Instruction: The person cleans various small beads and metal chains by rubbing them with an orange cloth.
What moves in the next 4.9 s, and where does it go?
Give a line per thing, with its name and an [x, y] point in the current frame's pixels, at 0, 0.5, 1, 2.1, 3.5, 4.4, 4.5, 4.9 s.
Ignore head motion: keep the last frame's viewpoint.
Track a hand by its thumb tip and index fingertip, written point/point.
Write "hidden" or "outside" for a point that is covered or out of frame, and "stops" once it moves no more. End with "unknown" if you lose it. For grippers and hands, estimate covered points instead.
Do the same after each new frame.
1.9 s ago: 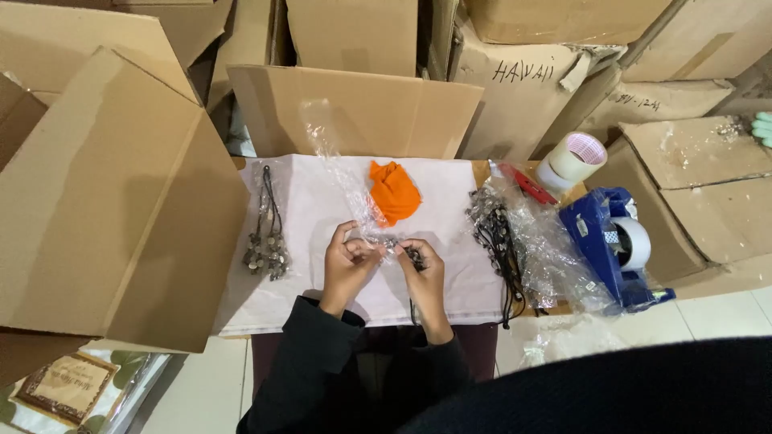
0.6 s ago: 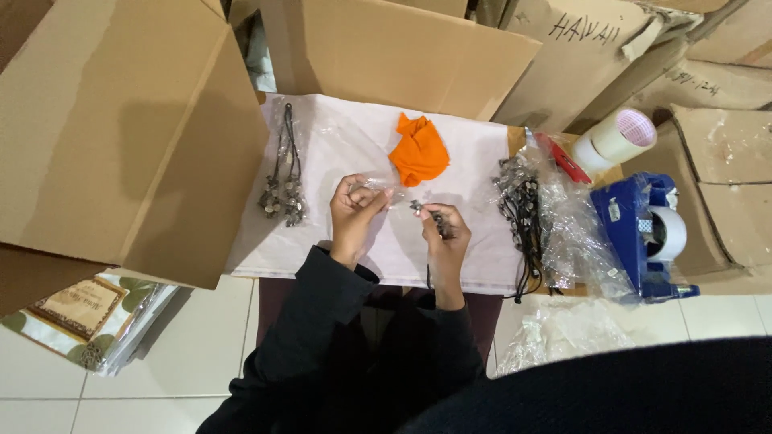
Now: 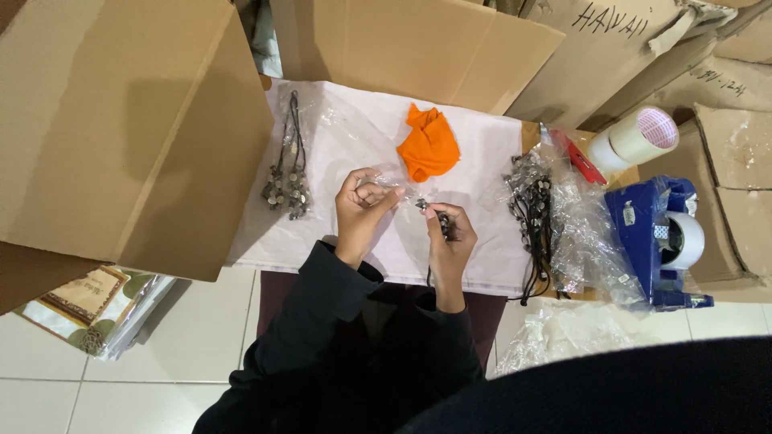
black cord necklace with metal beads: [440, 221] [438, 223] [424, 215] [418, 206] [458, 179] [543, 97] [546, 76] [514, 96]
narrow clear plastic bag: [364, 154] [369, 158] [367, 156] [376, 171] [420, 190] [507, 107] [506, 85] [477, 113]
left hand: [402, 191]/[378, 173] [416, 203]/[397, 182] [412, 214]/[404, 199] [412, 213]/[404, 200] [460, 194]/[461, 181] [563, 103]/[559, 81] [552, 82]/[559, 42] [501, 117]/[507, 45]
right hand: [428, 210]/[430, 207] [425, 213]/[427, 206] [421, 213]/[425, 210] [428, 216]/[427, 209] [471, 189]/[471, 169] [546, 100]/[531, 86] [535, 96]/[539, 60] [517, 99]/[521, 90]

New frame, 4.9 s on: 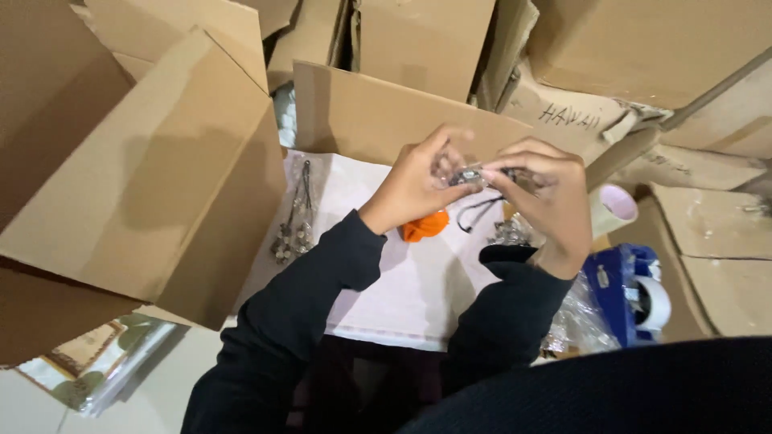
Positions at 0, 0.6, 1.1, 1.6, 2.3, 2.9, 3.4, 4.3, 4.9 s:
black cord necklace with metal beads: [480, 176] [507, 181] [505, 184] [491, 165] [492, 169] [493, 172] [491, 172] [488, 163] [490, 163]
narrow clear plastic bag: [452, 187] [446, 208] [458, 215] [437, 200] [432, 200] [433, 198] [426, 200] [441, 202] [446, 194]
left hand: [471, 191]/[474, 139] [426, 238]/[440, 197] [501, 197]/[511, 176] [474, 168]/[481, 158] [483, 184]/[484, 151] [483, 185]/[488, 148] [485, 187]/[487, 152] [478, 186]/[480, 173] [488, 179]/[487, 179]
right hand: [482, 179]/[484, 173] [521, 178]/[528, 175] [504, 185]/[510, 180] [483, 179]/[495, 136] [492, 162]/[489, 159] [490, 174]/[489, 167] [483, 176]/[479, 169] [489, 168]/[491, 156] [507, 161]/[518, 148]

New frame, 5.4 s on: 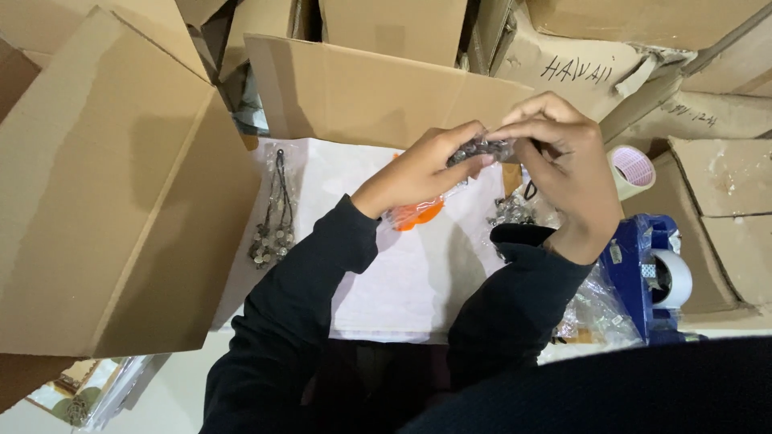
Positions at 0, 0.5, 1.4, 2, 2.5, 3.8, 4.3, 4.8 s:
black cord necklace with metal beads: [485, 149] [475, 139] [480, 136] [480, 138] [481, 152] [506, 132] [472, 125] [470, 115]
narrow clear plastic bag: [428, 197] [426, 192] [434, 188] [426, 184] [429, 199] [475, 149] [457, 159] [449, 164]
left hand: [484, 163]/[483, 160] [486, 161]/[486, 144] [486, 152]/[489, 146] [480, 159]/[482, 144] [487, 170]/[497, 160] [453, 175]/[456, 161] [487, 142]/[493, 127] [483, 127]/[486, 123]
right hand: [512, 140]/[495, 138] [489, 127]/[498, 127] [498, 124]/[505, 107] [515, 134]/[513, 127] [503, 138]/[499, 141] [551, 89]/[563, 86] [519, 74]/[509, 81] [553, 65]/[588, 35]

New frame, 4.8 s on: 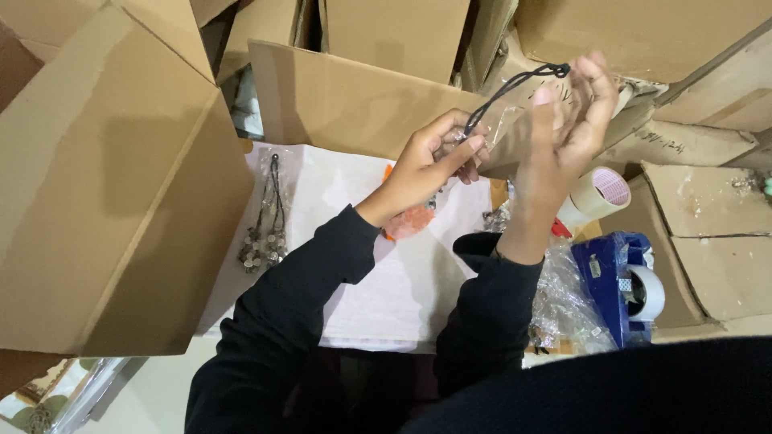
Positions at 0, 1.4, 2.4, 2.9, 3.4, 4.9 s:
black cord necklace with metal beads: [468, 130] [454, 163] [424, 189] [434, 202] [433, 242] [398, 254]
narrow clear plastic bag: [446, 175] [440, 192] [439, 169] [447, 183] [445, 233] [399, 244]
left hand: [479, 142]/[482, 139] [487, 167]/[494, 164] [463, 127]/[474, 128] [456, 142]/[464, 129] [477, 189]/[496, 194] [397, 199]/[396, 196]
right hand: [547, 88]/[577, 64] [494, 126]/[493, 121] [475, 131]/[476, 124] [480, 137]/[486, 130] [509, 184]/[502, 181] [683, 340]/[673, 342]

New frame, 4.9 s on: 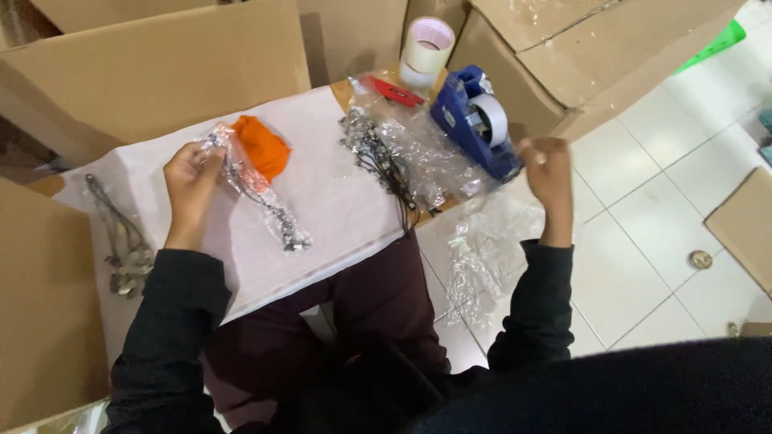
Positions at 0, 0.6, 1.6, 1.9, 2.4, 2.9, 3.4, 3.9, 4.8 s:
black cord necklace with metal beads: [259, 203] [269, 206] [272, 211] stops
narrow clear plastic bag: [253, 193] [262, 198] stops
left hand: [221, 152]/[218, 149] [227, 162]/[209, 140] stops
right hand: [525, 140]/[521, 146] [522, 140]/[516, 140] [525, 160]/[524, 172] [527, 158]/[526, 169] [527, 158]/[524, 169] [530, 156]/[522, 165] [528, 158]/[520, 168] [528, 160]/[525, 172] [530, 158]/[526, 173]

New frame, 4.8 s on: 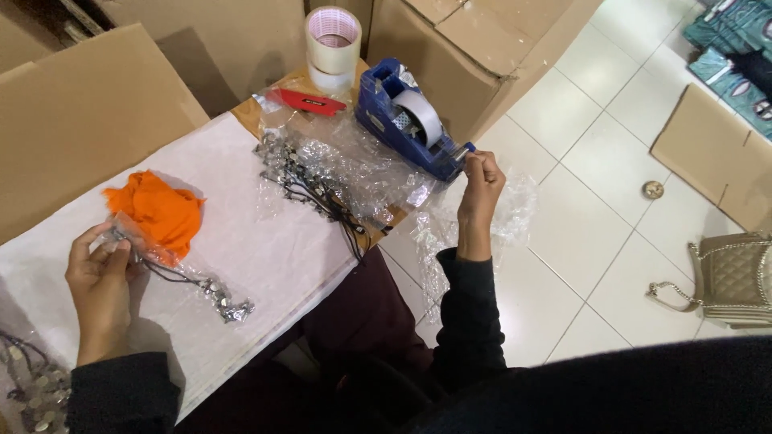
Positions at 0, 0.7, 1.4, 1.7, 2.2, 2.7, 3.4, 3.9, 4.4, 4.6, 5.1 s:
black cord necklace with metal beads: [199, 283] [195, 283] [171, 296] [167, 301] [177, 300] [172, 304] [164, 310] [134, 316] [95, 287] [10, 346] outside
narrow clear plastic bag: [183, 272] [178, 274] [155, 285] [147, 287] [155, 283] [147, 285] [133, 290] [105, 300] [76, 276] outside outside
small piece of clear tape: [461, 156] [450, 179] [75, 274] [91, 271] [98, 273] [95, 270] [97, 272] hidden hidden hidden hidden
left hand: [125, 243]/[110, 224] [121, 247]/[100, 228] [95, 257]/[58, 238] [103, 260]/[45, 236] [112, 259]/[53, 234] [110, 262]/[50, 236] [100, 263]/[57, 240] [79, 271]/[14, 248] [41, 269]/outside [36, 269]/[23, 241] [80, 279]/[57, 265]
right hand: [470, 156]/[468, 173] [452, 184]/[451, 193] [87, 270]/[80, 262] [91, 264]/[92, 261] [90, 271]/[96, 267] [93, 269]/[95, 265] [102, 271]/[102, 270] [80, 300]/[92, 308] [96, 275]/[110, 294] outside/[0, 346] outside

